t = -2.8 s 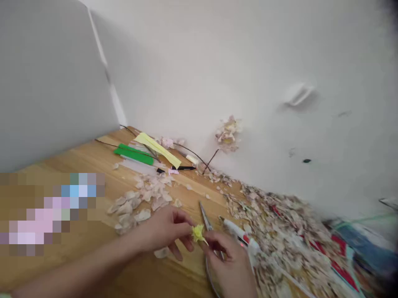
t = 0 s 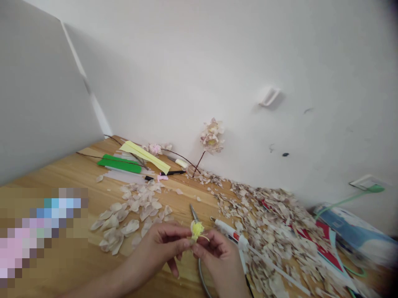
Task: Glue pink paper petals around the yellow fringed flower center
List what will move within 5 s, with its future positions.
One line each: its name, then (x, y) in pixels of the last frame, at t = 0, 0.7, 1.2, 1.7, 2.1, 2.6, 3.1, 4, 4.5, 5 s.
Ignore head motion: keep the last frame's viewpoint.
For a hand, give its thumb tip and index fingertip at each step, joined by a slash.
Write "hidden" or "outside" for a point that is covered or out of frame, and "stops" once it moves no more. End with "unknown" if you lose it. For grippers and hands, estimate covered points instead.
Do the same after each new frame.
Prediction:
yellow fringed flower center: (197, 230) (196, 225) (187, 226) (173, 231) (172, 237) (173, 255) (172, 257) (150, 258) (150, 258) (156, 256)
left hand: (195, 243)/(198, 242) (185, 226)/(181, 226) (177, 236)/(164, 232) (171, 239)/(158, 223) (164, 249)/(159, 221) (151, 233)/(145, 243) (129, 205)/(121, 223) (125, 197)/(119, 201) (125, 205)/(113, 228) unknown
right hand: (192, 244)/(198, 246) (191, 239)/(197, 240) (183, 238)/(196, 231) (173, 243)/(188, 236) (177, 249)/(188, 243) (189, 266)/(183, 264) (190, 271)/(179, 269) (178, 246)/(172, 251) (173, 244)/(174, 245) (170, 266)/(167, 248)

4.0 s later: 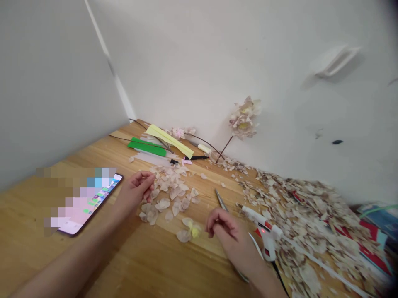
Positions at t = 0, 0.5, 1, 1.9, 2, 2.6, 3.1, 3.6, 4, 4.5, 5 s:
yellow fringed flower center: (195, 231) (195, 231) (193, 232) hidden hidden (195, 241) stops
left hand: (160, 177)/(153, 180) (160, 184)/(152, 204) unknown
right hand: (213, 226)/(208, 230) (204, 223)/(205, 224) (200, 241)/(196, 225) (174, 220)/(167, 211) (175, 219)/(167, 211) (177, 214)/(169, 209) (174, 212)/(166, 211) (174, 221)/(163, 215) (180, 204)/(175, 199) (172, 203)/(168, 193) (173, 204)/(169, 194)

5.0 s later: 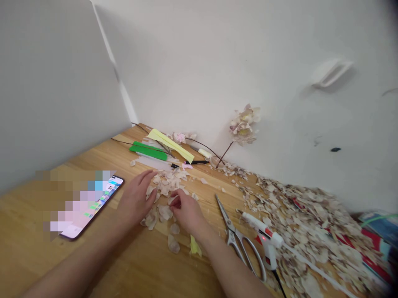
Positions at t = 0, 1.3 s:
left hand: (156, 188)/(159, 174) (195, 213)/(193, 215)
right hand: (174, 208)/(170, 199) (277, 257)/(282, 259)

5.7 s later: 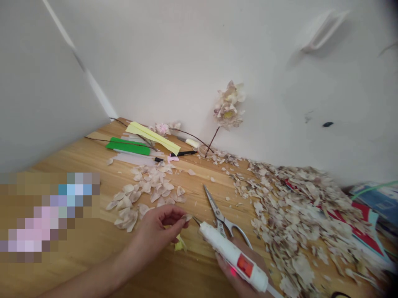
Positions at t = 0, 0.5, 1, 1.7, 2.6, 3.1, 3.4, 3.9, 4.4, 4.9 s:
yellow fringed flower center: (180, 244) (180, 244) (180, 244) (180, 244) (196, 218) (187, 223) (183, 224) stops
pale pink paper petal: (188, 218) (187, 219) (179, 207) (170, 202) (173, 212) (177, 223) (177, 222) (177, 222) (177, 222) hidden
left hand: (190, 220)/(188, 218) (189, 219)/(188, 217) (181, 211)/(178, 207) (169, 205)/(170, 201) (175, 212)/(175, 209) (182, 224)/(181, 225) (181, 223)/(181, 224) (181, 222)/(181, 223) (180, 223)/(181, 224) (177, 222)/(183, 219)

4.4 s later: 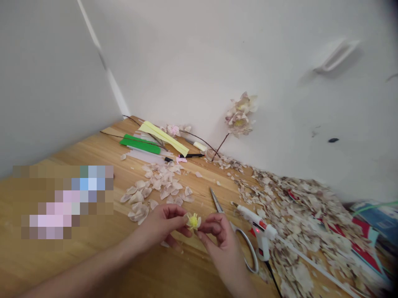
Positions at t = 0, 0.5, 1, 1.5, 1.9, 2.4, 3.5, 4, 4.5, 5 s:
yellow fringed flower center: (193, 222) (196, 221) (201, 219) (200, 219) (201, 220) (202, 222) (203, 221) (205, 227) (205, 226) (206, 223)
left hand: (193, 219)/(192, 221) (191, 218)/(195, 216) (199, 227)/(201, 225) (199, 228)/(203, 224) (200, 227)/(204, 226) (198, 231)/(198, 232) (200, 232)/(202, 227) (200, 236)/(206, 235) (199, 235)/(205, 231) (184, 230)/(192, 197)
right hand: (198, 231)/(205, 223) (198, 230)/(207, 222) (201, 231)/(212, 220) (200, 231)/(212, 221) (200, 232)/(212, 222) (199, 236)/(213, 222) (201, 232)/(217, 217) (202, 237)/(217, 221) (201, 236)/(216, 221) (205, 232)/(219, 219)

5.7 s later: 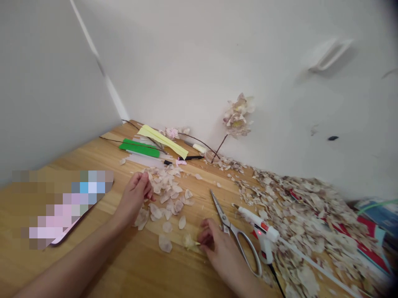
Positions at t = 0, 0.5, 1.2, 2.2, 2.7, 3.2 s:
yellow fringed flower center: (190, 243) (203, 241) stops
left hand: (151, 172)/(147, 185) (156, 174)/(153, 185) (177, 205)/(176, 201) (195, 231)/(189, 236) (194, 244)/(200, 230) (166, 186)/(159, 197)
right hand: (206, 248)/(199, 231) (216, 246)/(208, 234) (198, 226)/(203, 217) (216, 198)/(221, 197) (209, 181)/(210, 182) (198, 172)/(200, 170)

